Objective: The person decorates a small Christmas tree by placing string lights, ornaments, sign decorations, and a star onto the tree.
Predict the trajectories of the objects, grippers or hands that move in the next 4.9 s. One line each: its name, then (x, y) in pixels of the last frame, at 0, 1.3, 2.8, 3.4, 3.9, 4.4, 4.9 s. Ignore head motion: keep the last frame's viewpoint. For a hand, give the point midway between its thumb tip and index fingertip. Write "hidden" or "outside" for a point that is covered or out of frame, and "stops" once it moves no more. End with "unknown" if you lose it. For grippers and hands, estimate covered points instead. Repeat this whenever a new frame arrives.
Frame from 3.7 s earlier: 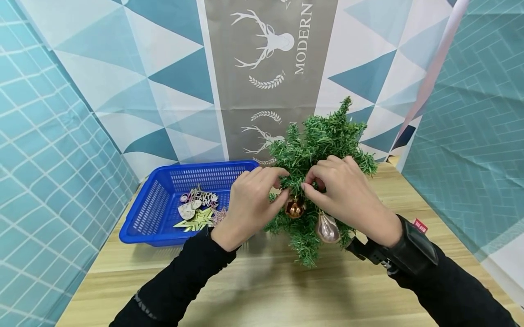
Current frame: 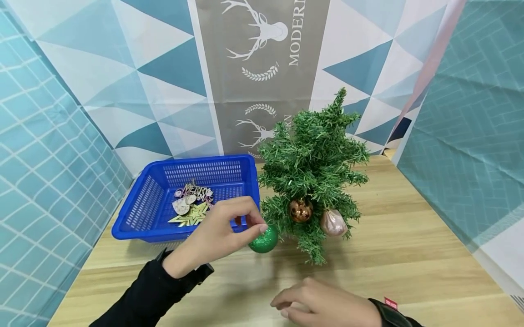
green glitter ball ornament: (264, 238) (284, 269) (271, 180) (275, 182) stops
left hand: (260, 231) (288, 249) (282, 155) (262, 274) (278, 262) (283, 243) (282, 242)
right hand: (273, 300) (294, 238) (302, 147) (316, 293) (321, 269) (308, 261) (308, 259)

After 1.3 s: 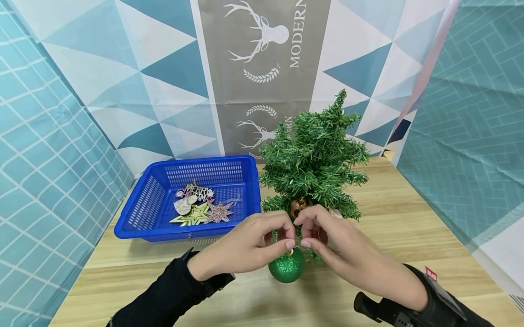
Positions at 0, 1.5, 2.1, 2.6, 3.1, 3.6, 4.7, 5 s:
green glitter ball ornament: (287, 264) (274, 178) (279, 180) stops
small artificial Christmas tree: (314, 173) (314, 173) (314, 173) (314, 173) (313, 172) (310, 172) (302, 173) (301, 173)
left hand: (289, 247) (284, 155) (263, 272) (279, 261) (284, 243) (283, 241) (274, 268) (280, 265)
right hand: (296, 236) (303, 147) (316, 290) (321, 269) (308, 260) (308, 258) (316, 257) (315, 251)

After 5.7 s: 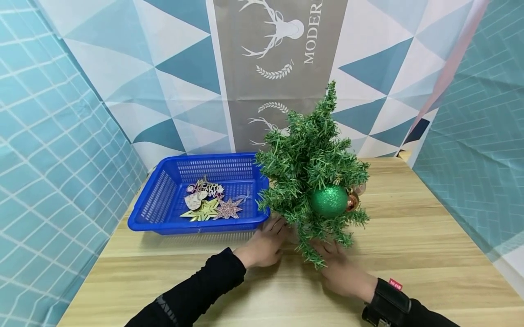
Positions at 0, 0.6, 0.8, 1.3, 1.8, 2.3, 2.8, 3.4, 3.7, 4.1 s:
left hand: (282, 240) (281, 247) (285, 253) (295, 264) (305, 270) (314, 285) (200, 182) (192, 193) (192, 189) unknown
right hand: (318, 272) (318, 255) (320, 253) (327, 251) (328, 249) (327, 236) (340, 247) (342, 250) (341, 251) (336, 252)

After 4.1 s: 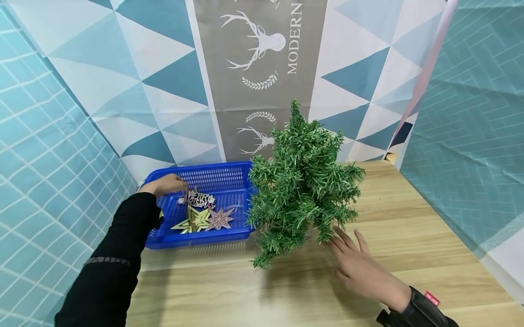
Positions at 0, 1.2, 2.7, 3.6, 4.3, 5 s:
white wooden heart ornament: hidden (283, 288) (294, 286) (298, 260) (303, 243) (300, 254)
right hand: (326, 257) (287, 277) (292, 274) (307, 236) (315, 207) (313, 217)

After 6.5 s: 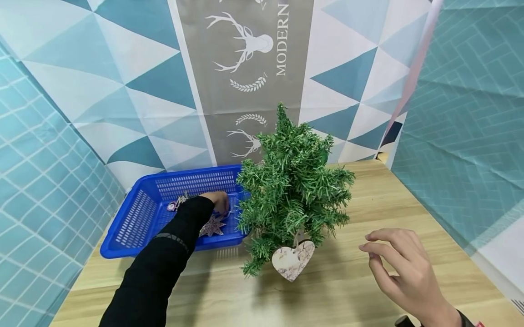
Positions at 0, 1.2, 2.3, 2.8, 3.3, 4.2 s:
pink glitter star ornament: (212, 225) (212, 206) (251, 247) (265, 228) (262, 235) (268, 240)
left hand: (218, 214) (196, 186) (253, 198) (266, 170) (267, 181) (235, 295)
right hand: (367, 254) (326, 257) (265, 207) (282, 185) (281, 194) (324, 277)

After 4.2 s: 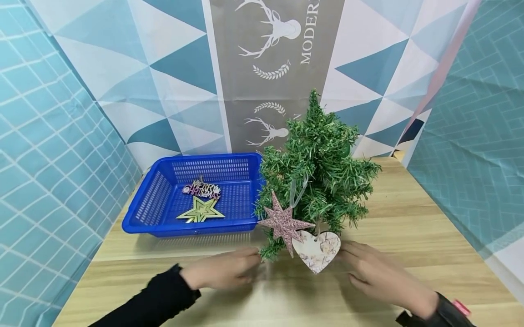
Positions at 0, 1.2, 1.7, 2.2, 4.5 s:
small artificial Christmas tree: (317, 173) (316, 177) (318, 182) (319, 183) (313, 177)
left hand: (249, 278) (266, 261) (274, 258) (278, 264) (186, 188)

